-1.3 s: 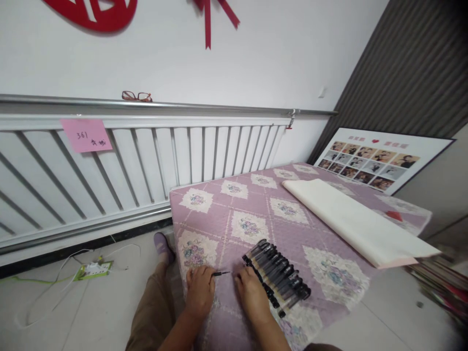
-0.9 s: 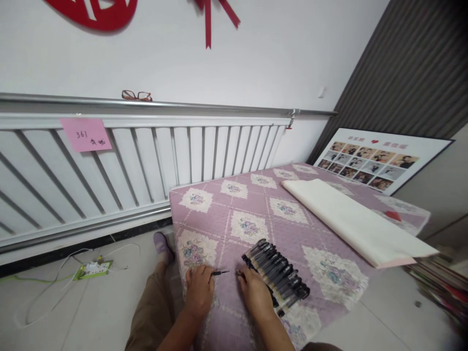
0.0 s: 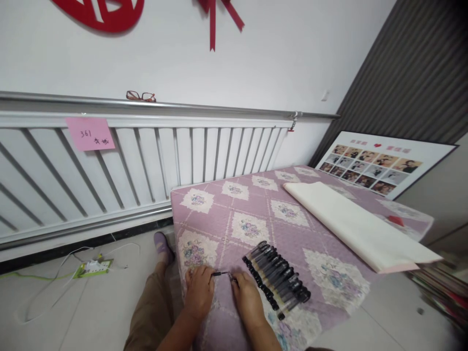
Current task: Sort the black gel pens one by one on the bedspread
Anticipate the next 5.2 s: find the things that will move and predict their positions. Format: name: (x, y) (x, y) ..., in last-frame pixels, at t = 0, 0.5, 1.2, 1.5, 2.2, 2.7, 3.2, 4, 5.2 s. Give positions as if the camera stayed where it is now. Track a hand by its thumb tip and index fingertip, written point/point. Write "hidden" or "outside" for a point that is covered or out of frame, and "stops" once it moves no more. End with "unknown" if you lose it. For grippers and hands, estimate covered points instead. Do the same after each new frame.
black gel pen: (214, 274) (207, 256) (207, 253) (207, 254) (207, 253) (210, 247) (211, 249) (206, 248) (212, 264)
pen cap with black clip: (233, 279) (229, 279) (221, 263) (219, 263) (222, 264) (222, 264) (222, 263) (214, 257) (215, 259)
left hand: (209, 276)/(216, 273) (205, 260)/(210, 257) (205, 258)/(210, 256) (205, 258)/(211, 256) (205, 257)/(211, 255) (208, 253)/(212, 251) (208, 255)/(212, 251) (204, 254)/(211, 249) (209, 264)/(214, 257)
right hand: (236, 281)/(230, 278) (233, 282)/(228, 276) (223, 265)/(223, 249) (222, 266)/(218, 251) (223, 269)/(222, 258) (226, 266)/(221, 260) (225, 267)/(223, 258) (218, 260)/(217, 259) (271, 304)/(265, 299)

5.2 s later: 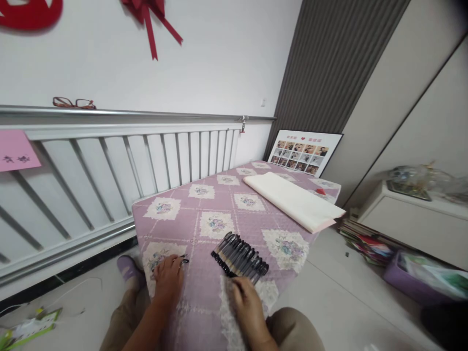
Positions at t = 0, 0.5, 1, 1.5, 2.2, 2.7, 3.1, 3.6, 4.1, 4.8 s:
black gel pen: (254, 279) (256, 282) (255, 284) (240, 301) (216, 311) (200, 308) stops
pen cap with black clip: hidden hidden hidden (253, 293) (220, 311) (221, 300) hidden hidden hidden hidden
left hand: (178, 267)/(183, 258) (207, 315)/(214, 302) (207, 314)/(214, 303) (212, 316)/(216, 303) (211, 313)/(215, 311) (197, 311)/(202, 305) (198, 312)/(201, 308) stops
right hand: (236, 284)/(231, 282) (262, 273)/(269, 260) (260, 274)/(266, 261) (247, 293)/(253, 282) (221, 313)/(218, 309) (222, 301)/(219, 294) (212, 305)/(211, 306) stops

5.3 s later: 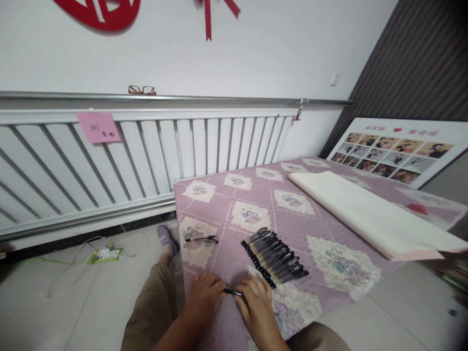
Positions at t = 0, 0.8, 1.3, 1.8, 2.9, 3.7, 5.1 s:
black gel pen: (227, 291) (208, 264) (203, 244) (204, 241) (202, 241) (199, 246) (199, 246)
black gel pen: (292, 279) (292, 279) (292, 279) (292, 279) (292, 279) (291, 282) (224, 288)
left hand: (221, 291)/(226, 291) (210, 264)/(214, 263) (205, 245)/(208, 244) (207, 243)/(208, 241) (203, 240)/(205, 235) (202, 243)/(206, 236) (210, 300)/(215, 286)
right hand: (237, 296)/(235, 292) (242, 289)/(243, 282) (223, 268)/(220, 265) (233, 263)/(229, 254) (217, 252)/(213, 245) (286, 289)/(283, 281) (242, 290)/(237, 276)

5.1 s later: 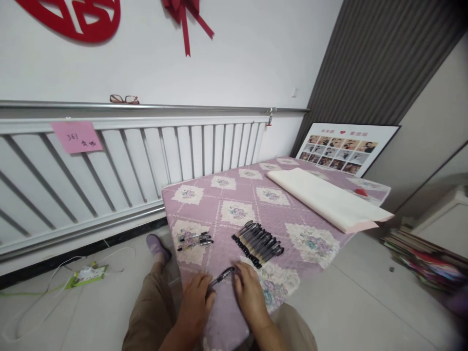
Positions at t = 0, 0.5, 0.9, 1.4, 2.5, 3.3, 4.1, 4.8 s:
black gel pen: (221, 278) (216, 273) (206, 269) (213, 271) (213, 272) (213, 272) (212, 272) (202, 270)
pen cap with black clip: (230, 270) (222, 272) (229, 262) hidden hidden hidden (223, 273) (229, 261)
left hand: (209, 291)/(212, 278) (212, 274)/(215, 272) (206, 270)/(210, 268) (210, 272)/(214, 271) (210, 271)/(216, 270) (209, 270)/(215, 271) (210, 271)/(215, 271) (208, 270)/(212, 268)
right hand: (237, 275)/(231, 264) (225, 274)/(219, 269) (231, 264)/(228, 255) (222, 271)/(219, 272) (220, 272)/(219, 270) (222, 272)/(220, 273) (224, 272)/(221, 272) (232, 264)/(229, 263)

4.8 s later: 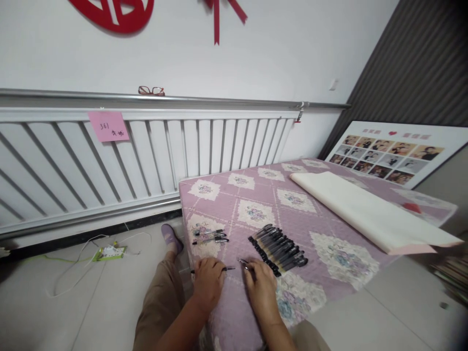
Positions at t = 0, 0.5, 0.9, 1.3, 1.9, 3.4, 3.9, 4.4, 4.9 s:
black gel pen: (216, 269) (213, 255) (215, 246) (216, 247) (211, 247) stops
black gel pen: (292, 266) (292, 266) (292, 266) (292, 266) (292, 266) (292, 266) (292, 266) (291, 275) (255, 285)
pen cap with black clip: (246, 264) (241, 264) (243, 265) (240, 264) (225, 248) (222, 241) stops
left hand: (222, 270)/(226, 269) (220, 254)/(223, 253) (219, 245)/(221, 242) (216, 254)/(220, 254) (212, 252)/(218, 253) (212, 253)/(219, 252) (212, 254)/(218, 255) (215, 257)/(219, 257) (217, 264)/(224, 264)
right hand: (248, 269)/(246, 267) (247, 272)/(242, 269) (246, 272)/(242, 260) (242, 267)/(236, 259) (228, 249)/(222, 244) (231, 251)/(226, 250) (269, 276)/(268, 266) (275, 283)/(273, 280) (236, 293)/(228, 284)

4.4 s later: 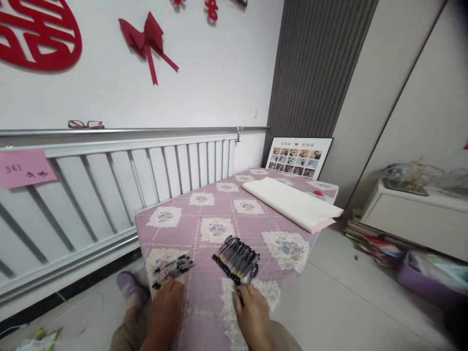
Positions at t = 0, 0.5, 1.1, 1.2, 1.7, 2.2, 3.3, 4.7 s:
black gel pen: (249, 278) (218, 304) (209, 307) (208, 306) (191, 297) stops
left hand: (178, 290)/(183, 289) (180, 297)/(188, 294) (205, 310)/(210, 307) (204, 308)/(209, 307) (189, 300)/(193, 298) stops
right hand: (237, 293)/(235, 291) (201, 324)/(192, 317) (220, 310)/(212, 303) (218, 310)/(211, 300) (214, 297)/(210, 295) (200, 296)/(198, 298) (200, 300)/(199, 294) (200, 298)/(199, 300)

